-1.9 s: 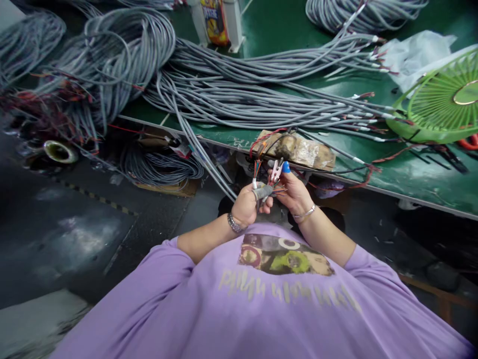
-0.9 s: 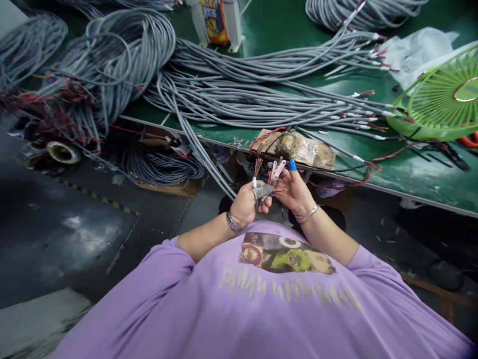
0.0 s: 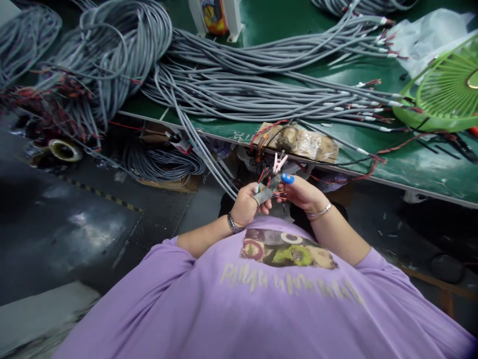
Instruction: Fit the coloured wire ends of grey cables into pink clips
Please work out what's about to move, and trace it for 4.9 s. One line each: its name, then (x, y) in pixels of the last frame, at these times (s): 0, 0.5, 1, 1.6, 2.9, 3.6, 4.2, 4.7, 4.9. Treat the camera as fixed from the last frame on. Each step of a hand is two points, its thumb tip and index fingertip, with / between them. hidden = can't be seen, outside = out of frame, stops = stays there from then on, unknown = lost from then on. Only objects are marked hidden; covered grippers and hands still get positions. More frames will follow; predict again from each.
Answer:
left hand: (273, 190)/(267, 197) (285, 204)/(273, 209) (274, 178)/(268, 185) (278, 178)/(270, 185) (273, 175)/(267, 180) (275, 179)/(267, 183) (285, 201)/(277, 203) (275, 186)/(269, 193) (278, 198)/(272, 203)
right hand: (280, 176)/(275, 186) (270, 188)/(273, 189) (288, 150)/(274, 164) (286, 144)/(277, 159) (291, 152)/(278, 165) (296, 147)/(276, 164) (271, 191)/(273, 191) (273, 186)/(277, 186) (266, 190)/(269, 190)

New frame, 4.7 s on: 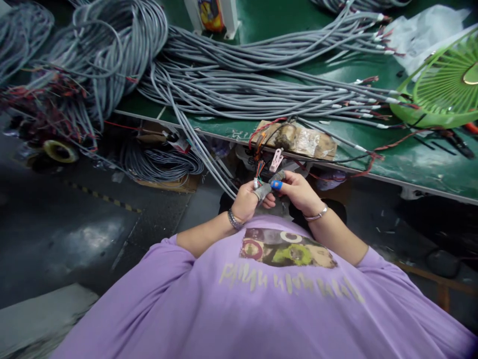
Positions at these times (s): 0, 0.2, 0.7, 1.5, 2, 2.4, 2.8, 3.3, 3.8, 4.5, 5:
left hand: (274, 185)/(269, 192) (277, 196)/(271, 201) (269, 183)/(265, 188) (273, 184)/(267, 191) (274, 180)/(269, 187) (277, 179)/(271, 183) (277, 180)/(271, 185) (273, 176)/(268, 183) (277, 176)/(273, 182) (273, 174)/(267, 182) (273, 175)/(268, 181)
right hand: (272, 184)/(276, 184) (265, 189)/(268, 188) (267, 182)/(268, 183) (267, 179)/(273, 181) (282, 156)/(278, 168) (287, 142)/(273, 159) (297, 143)/(274, 162) (287, 146)/(276, 162) unknown

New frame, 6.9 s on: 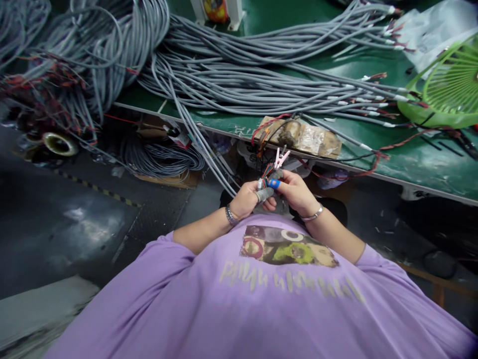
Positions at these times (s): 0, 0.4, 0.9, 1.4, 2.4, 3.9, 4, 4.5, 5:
left hand: (277, 189)/(272, 194) (271, 182)/(267, 187) (269, 179)/(265, 186) (267, 177)/(264, 182) (267, 178)/(263, 184) (277, 180)/(271, 185) (276, 178)/(270, 184) (275, 169)/(271, 177) (275, 176)/(270, 181)
right hand: (268, 181)/(272, 182) (270, 177)/(273, 180) (267, 177)/(272, 180) (267, 179)/(272, 179) (271, 177)/(277, 180) (297, 141)/(277, 160) (291, 144)/(278, 159) (292, 140)/(274, 157) (297, 143)/(276, 163)

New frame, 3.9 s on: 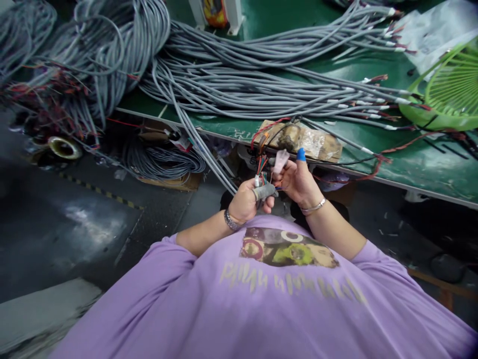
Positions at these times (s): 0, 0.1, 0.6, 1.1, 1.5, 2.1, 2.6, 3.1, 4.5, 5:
left hand: (277, 185)/(271, 190) (276, 183)/(270, 188) (275, 174)/(271, 181) (275, 180)/(270, 186) (282, 195)/(275, 198) (280, 191)/(273, 195) (276, 180)/(271, 184) (277, 177)/(273, 182) (277, 176)/(272, 182) (274, 179)/(270, 184)
right hand: (297, 145)/(277, 164) (290, 148)/(278, 164) (292, 144)/(274, 161) (297, 147)/(276, 167) (273, 185)/(275, 186) (272, 178)/(276, 180) (287, 157)/(282, 171) (290, 145)/(279, 164) (290, 145)/(278, 161) (296, 147)/(278, 162)

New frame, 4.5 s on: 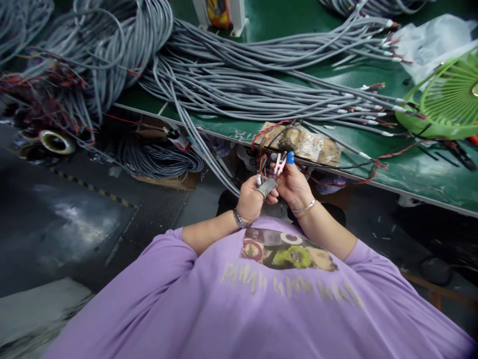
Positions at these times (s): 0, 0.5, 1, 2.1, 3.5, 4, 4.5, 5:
left hand: (277, 178)/(271, 183) (274, 181)/(269, 185) (270, 183)/(271, 187) (286, 205)/(277, 201) (275, 189)/(267, 197) (269, 184)/(265, 190) (278, 193)/(271, 202) (277, 193)/(269, 197)
right hand: (291, 147)/(278, 163) (296, 150)/(278, 164) (297, 156)/(283, 168) (267, 192)/(273, 191) (268, 182)/(272, 184) (272, 180)/(277, 183) (275, 182)/(279, 186) (268, 188)/(274, 187)

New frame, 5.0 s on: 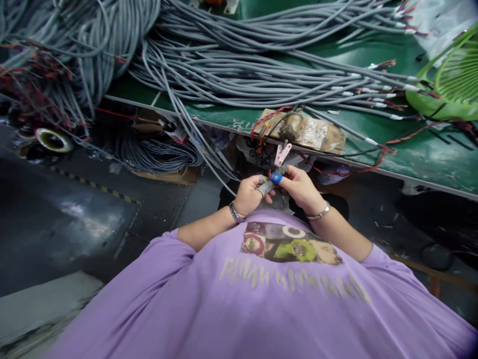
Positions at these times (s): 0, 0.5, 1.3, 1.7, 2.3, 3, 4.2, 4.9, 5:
left hand: (278, 183)/(271, 188) (272, 178)/(268, 186) (277, 185)/(268, 192) (275, 177)/(269, 179) (272, 174)/(271, 175) (278, 175)/(269, 182) stops
right hand: (269, 179)/(275, 177) (272, 176)/(277, 176) (286, 164)/(289, 163) (296, 132)/(278, 151) (291, 131)/(279, 148) (286, 143)/(278, 155) (292, 138)/(277, 153) (294, 133)/(277, 150) (295, 134)/(276, 151)

